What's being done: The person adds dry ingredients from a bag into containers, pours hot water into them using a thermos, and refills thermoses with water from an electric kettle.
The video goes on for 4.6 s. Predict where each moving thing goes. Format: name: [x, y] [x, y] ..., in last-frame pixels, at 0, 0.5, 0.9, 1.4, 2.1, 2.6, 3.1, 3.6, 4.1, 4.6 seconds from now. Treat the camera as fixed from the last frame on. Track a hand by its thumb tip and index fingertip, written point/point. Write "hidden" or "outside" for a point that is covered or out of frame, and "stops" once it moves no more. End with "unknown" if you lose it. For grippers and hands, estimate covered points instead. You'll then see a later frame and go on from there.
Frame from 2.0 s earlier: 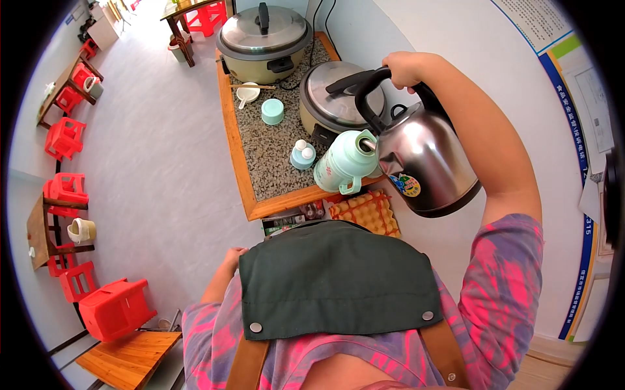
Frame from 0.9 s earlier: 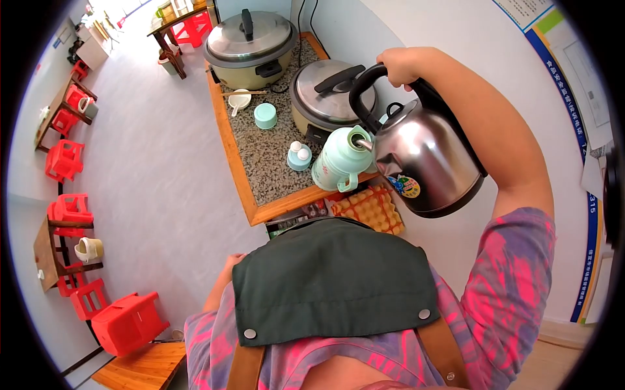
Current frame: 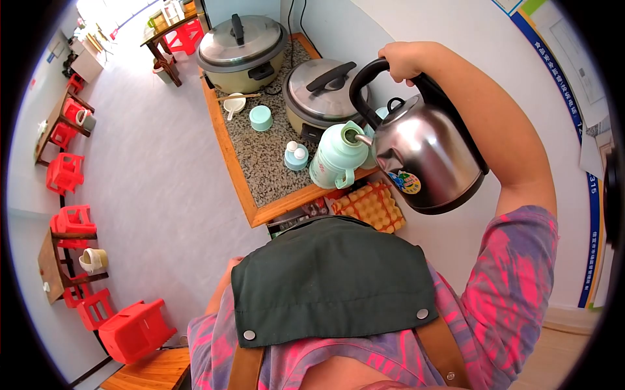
stainless steel electric kettle: [427, 153] [427, 155] [425, 156] [416, 163] [424, 204] [421, 203] [421, 208] [428, 209] [424, 211] [420, 213]
white thermos stopper: [299, 153] [299, 153] [299, 153] [299, 153] [296, 147] [351, 134] stops
white thermos stopper: [292, 146] [292, 146] [292, 146] [292, 146] [292, 146] [292, 146] [290, 148] [399, 106] stops
left hand: [249, 257]/[249, 259] [250, 253]/[248, 255] [253, 247]/[251, 249] [274, 193]/[271, 194] [303, 151]/[303, 143] [353, 137]/[360, 124] [295, 152]/[292, 144] [398, 109]/[400, 102] [349, 84]/[351, 76] [301, 161]/[292, 146]
right hand: [403, 77]/[391, 69] [411, 83]/[401, 75] [418, 88]/[407, 80] [443, 139]/[444, 130] [457, 214]/[464, 207] [454, 211]/[460, 205] [451, 217]/[457, 210] [450, 223]/[456, 216] stops

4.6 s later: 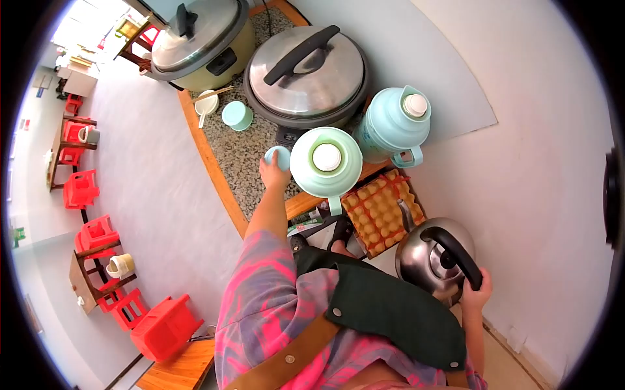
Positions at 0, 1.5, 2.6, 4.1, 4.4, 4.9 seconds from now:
stainless steel electric kettle: [436, 258] [418, 259] [289, 389] outside outside outside
light blue thermos cap: [278, 158] [409, 102] hidden hidden hidden hidden
mint green thermos cap: [237, 115] [237, 115] [342, 155] hidden hidden hidden
left hand: [288, 168]/[275, 151] [287, 160]/[288, 169] [326, 174]/[348, 144] outside outside outside
right hand: [470, 276]/[478, 269] [445, 279]/[455, 278] outside outside outside outside

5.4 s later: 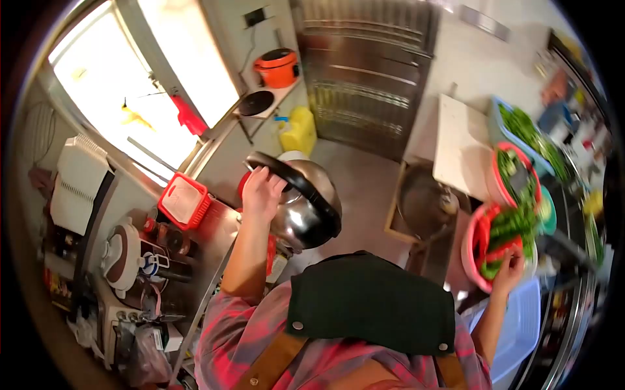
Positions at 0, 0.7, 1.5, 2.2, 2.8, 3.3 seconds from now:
stainless steel electric kettle: [301, 203] [251, 81] hidden hidden hidden hidden
left hand: [265, 169]/[274, 162] [241, 58]/[239, 61] [235, 67]/[237, 66] [367, 95]/[368, 90] [484, 388]/[490, 389] unknown
right hand: [508, 250]/[514, 243] [429, 147]/[431, 145] [398, 141]/[400, 139] [399, 248]/[407, 249] outside outside

